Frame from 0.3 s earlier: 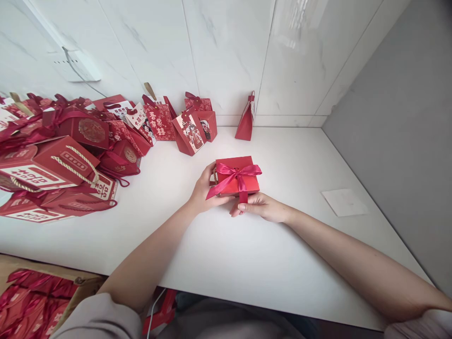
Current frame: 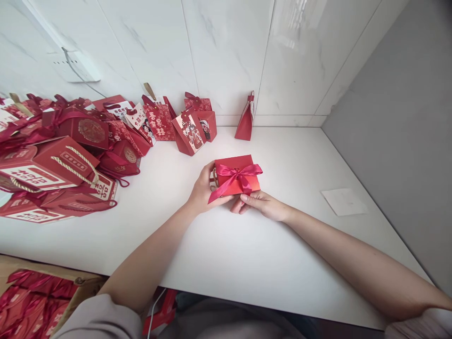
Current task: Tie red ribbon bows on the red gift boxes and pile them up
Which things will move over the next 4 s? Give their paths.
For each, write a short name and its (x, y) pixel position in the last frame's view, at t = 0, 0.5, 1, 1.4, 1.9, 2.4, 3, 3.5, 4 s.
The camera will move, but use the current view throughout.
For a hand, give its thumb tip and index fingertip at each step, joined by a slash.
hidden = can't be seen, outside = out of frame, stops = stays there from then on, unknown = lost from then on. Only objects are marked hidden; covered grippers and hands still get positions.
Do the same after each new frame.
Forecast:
red gift box with ribbon bow and round gold emblem: (236, 176) (236, 175) (229, 170) (226, 167) (235, 171) (231, 166) (225, 170) (224, 169) (224, 165)
left hand: (234, 197)/(220, 163) (233, 195)/(220, 162) (227, 184)/(216, 161) (219, 173)/(218, 163) (219, 175)/(223, 165) (211, 169)/(218, 165) (212, 171)/(217, 160) (211, 168)/(218, 162) (211, 165)/(218, 162)
right hand: (242, 196)/(234, 212) (241, 197)/(233, 211) (242, 198)/(236, 208) (248, 185)/(248, 164) (249, 186)/(242, 166) (248, 189)/(252, 160) (251, 187)/(250, 179) (244, 204)/(239, 204) (241, 206)/(235, 205)

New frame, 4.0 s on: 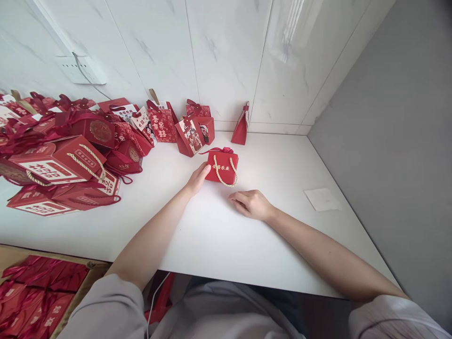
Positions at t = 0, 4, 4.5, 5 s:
red gift box with ribbon bow and round gold emblem: (222, 167) (209, 164) (216, 166) (220, 156)
left hand: (210, 165)/(217, 164) (193, 166)/(202, 163) (201, 165)/(207, 165) (204, 154)/(225, 160)

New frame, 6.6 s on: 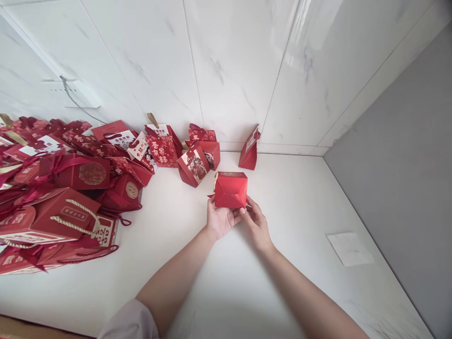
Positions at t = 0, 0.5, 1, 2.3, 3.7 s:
red gift box with ribbon bow and round gold emblem: (231, 190) (232, 188) (238, 197) (234, 194) (245, 199)
left hand: (216, 193)/(241, 194) (215, 193)/(235, 191) (218, 196)/(221, 187) (222, 196)/(225, 187) (234, 208)/(224, 183)
right hand: (243, 210)/(245, 195) (259, 207)/(248, 192) (249, 208)/(246, 194) (248, 209)/(252, 190) unknown

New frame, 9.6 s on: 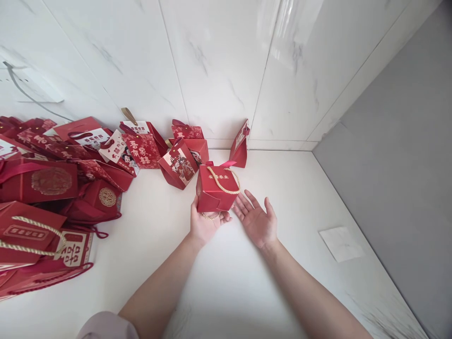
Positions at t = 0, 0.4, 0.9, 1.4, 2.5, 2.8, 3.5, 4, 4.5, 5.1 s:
red gift box with ribbon bow and round gold emblem: (217, 189) (206, 189) (219, 188) (228, 195) (233, 208) (240, 220) (225, 223) (225, 226) (217, 226) (221, 227)
left hand: (199, 196)/(226, 200) (198, 197)/(221, 199) (201, 196)/(228, 196) (217, 205)/(207, 186) (222, 209)/(216, 193) (197, 208)/(218, 216) (218, 205)/(222, 203) (207, 217)/(203, 225) (179, 212)/(166, 203) (246, 248)/(226, 193)
right hand: (266, 196)/(248, 191) (264, 196)/(247, 193) (262, 197)/(248, 194) (242, 208)/(245, 193) (261, 199)/(257, 204) (266, 198)/(254, 193) (242, 205)/(241, 197) (250, 223)/(239, 202) (245, 210)/(236, 203) (241, 211)/(238, 204)

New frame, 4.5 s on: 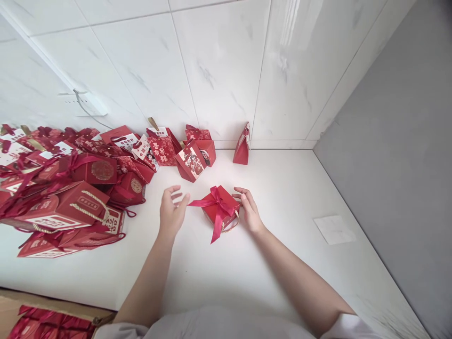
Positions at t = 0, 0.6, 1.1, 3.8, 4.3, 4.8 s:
red gift box with ribbon bow and white label: (65, 208) (65, 208) (65, 208) (65, 208) (73, 211) (111, 199)
left hand: (190, 193)/(181, 187) (242, 221)/(226, 179) (233, 221)/(211, 183) unknown
right hand: (243, 194)/(237, 190) (240, 196)/(238, 191) (239, 196)/(238, 192) (232, 207)/(232, 203) (231, 205)/(231, 202) (230, 205)/(229, 203)

